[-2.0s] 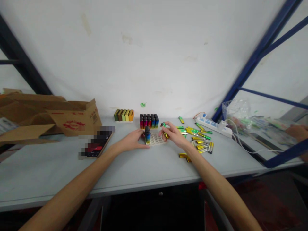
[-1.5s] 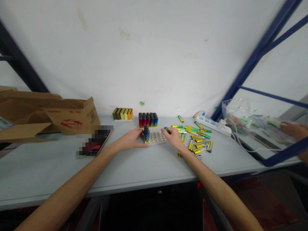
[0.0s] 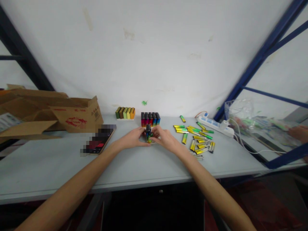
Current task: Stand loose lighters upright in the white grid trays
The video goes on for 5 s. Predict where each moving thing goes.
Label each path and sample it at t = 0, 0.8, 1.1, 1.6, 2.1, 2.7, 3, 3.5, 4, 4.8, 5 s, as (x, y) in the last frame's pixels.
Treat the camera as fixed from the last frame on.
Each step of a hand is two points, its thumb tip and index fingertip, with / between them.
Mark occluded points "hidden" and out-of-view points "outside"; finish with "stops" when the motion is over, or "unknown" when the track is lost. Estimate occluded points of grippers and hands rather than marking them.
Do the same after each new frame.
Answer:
green and gold lighter: (184, 138) (185, 136) (184, 135) (168, 118) (170, 125) (161, 125) (156, 131) (153, 131) stops
green and gold lighter: (182, 131) (182, 131) (182, 131) (182, 131) (182, 131) (182, 131) (182, 131) (182, 131) (182, 131) (177, 124) (173, 121)
right hand: (151, 139)/(151, 133) (183, 136)/(187, 131) (183, 137)/(183, 136) (164, 118)/(165, 123) (165, 123)/(170, 130) (158, 126)/(157, 123) (155, 129)/(154, 126) (152, 134)/(150, 130) (183, 127)/(180, 127) (176, 124)/(179, 125) (173, 119)/(176, 122)

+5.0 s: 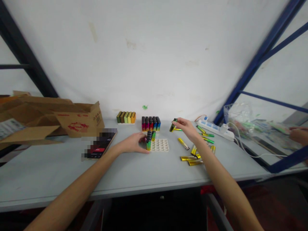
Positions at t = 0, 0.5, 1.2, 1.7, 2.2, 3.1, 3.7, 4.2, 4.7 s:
green and gold lighter: (173, 125) (167, 127) (169, 132) (159, 135) (155, 136) stops
right hand: (173, 123)/(176, 126) (163, 124)/(164, 129) (164, 130)/(167, 137) (159, 133)/(158, 132) (156, 138)/(157, 133) (183, 133)/(177, 127) (174, 127)/(173, 125) (172, 124)/(172, 130) (172, 129)/(175, 136)

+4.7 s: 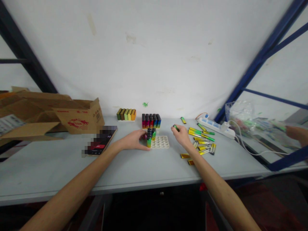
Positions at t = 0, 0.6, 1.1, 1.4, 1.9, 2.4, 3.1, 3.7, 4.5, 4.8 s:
green and gold lighter: (176, 128) (161, 135) (155, 136) (154, 137) (154, 136) (154, 136) (154, 136) (154, 136) hidden hidden
green and gold lighter: (183, 120) (183, 120) (183, 120) (183, 120) (183, 120) (183, 121) (166, 124) (170, 130) (156, 137) (155, 138)
right hand: (172, 127)/(175, 133) (159, 133)/(160, 132) (155, 135)/(155, 134) (155, 136)/(155, 135) (167, 129)/(169, 131) (184, 123)/(183, 124) (162, 124)/(164, 128) (165, 128)/(169, 134) (156, 138)/(157, 134) (153, 141)/(156, 139)

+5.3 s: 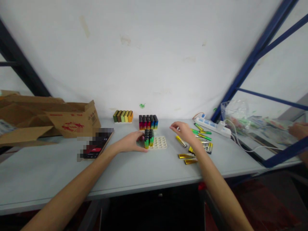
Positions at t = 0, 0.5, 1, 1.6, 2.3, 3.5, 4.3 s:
green and gold lighter: (194, 131) (193, 129) (186, 124) (169, 122) (173, 128) (152, 142) (151, 144)
right hand: (171, 128)/(171, 129) (193, 134)/(193, 134) (186, 124)/(187, 123) (167, 122)/(166, 124) (168, 126)/(174, 133) (154, 142)/(155, 140) (177, 124)/(177, 126)

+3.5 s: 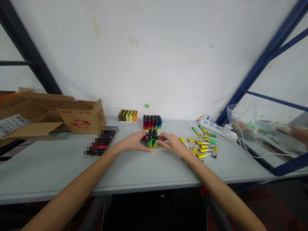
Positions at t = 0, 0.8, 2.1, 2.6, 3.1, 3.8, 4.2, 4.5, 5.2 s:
green and gold lighter: (196, 132) hidden (168, 136) (166, 134) (162, 134) (160, 136) stops
green and gold lighter: (203, 130) (203, 130) (203, 130) (203, 130) (203, 130) (203, 130) (202, 128) (198, 128) (170, 131)
right hand: (157, 142)/(158, 141) (181, 126)/(181, 127) (161, 135)/(169, 143) (161, 134)/(163, 135) (161, 134)/(160, 130) (161, 140)/(158, 135) (198, 127)/(197, 125) (197, 129)/(196, 127) (163, 128)/(170, 136)

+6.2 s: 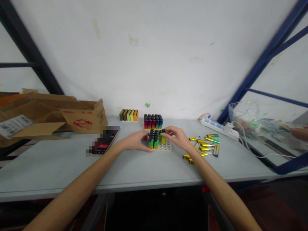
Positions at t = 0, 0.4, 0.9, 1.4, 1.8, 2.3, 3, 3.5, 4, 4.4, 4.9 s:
green and gold lighter: (213, 135) (213, 135) (213, 135) (213, 135) (213, 135) (184, 122) (175, 127) (174, 132) (171, 131) (163, 137) (161, 138)
right hand: (162, 134)/(162, 133) (161, 137)/(164, 133) (160, 139)/(162, 134) (211, 133)/(207, 131) (212, 136)/(210, 135) (184, 124)/(183, 121) (170, 124)/(173, 132) (168, 130)/(175, 137) (167, 130)/(166, 131) (163, 137)/(164, 135) (161, 139)/(166, 140)

